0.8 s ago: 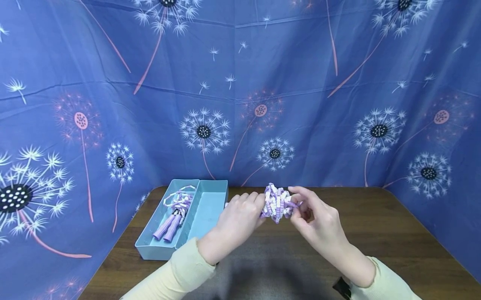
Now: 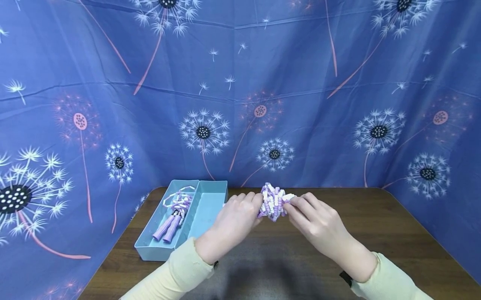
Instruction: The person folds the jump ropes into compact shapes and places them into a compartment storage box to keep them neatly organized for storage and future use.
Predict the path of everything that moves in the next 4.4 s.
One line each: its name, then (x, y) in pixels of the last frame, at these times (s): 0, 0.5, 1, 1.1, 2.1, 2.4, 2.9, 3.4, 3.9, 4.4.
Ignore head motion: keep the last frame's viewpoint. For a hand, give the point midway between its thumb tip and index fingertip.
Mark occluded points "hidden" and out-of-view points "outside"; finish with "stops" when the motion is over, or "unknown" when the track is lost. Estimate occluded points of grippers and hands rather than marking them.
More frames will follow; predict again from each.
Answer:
purple and white beaded jump rope: (272, 203) (274, 211) (278, 216) (278, 215) (242, 188) (230, 183) (217, 186) (213, 195) (206, 203) (207, 205)
left hand: (265, 212) (266, 222) (269, 226) (269, 225) (235, 200) (226, 195) (212, 197) (209, 204) (205, 211) (205, 214)
right hand: (293, 208) (294, 224) (301, 239) (301, 238) (266, 233) (254, 236) (236, 245) (227, 254) (225, 259) (226, 259)

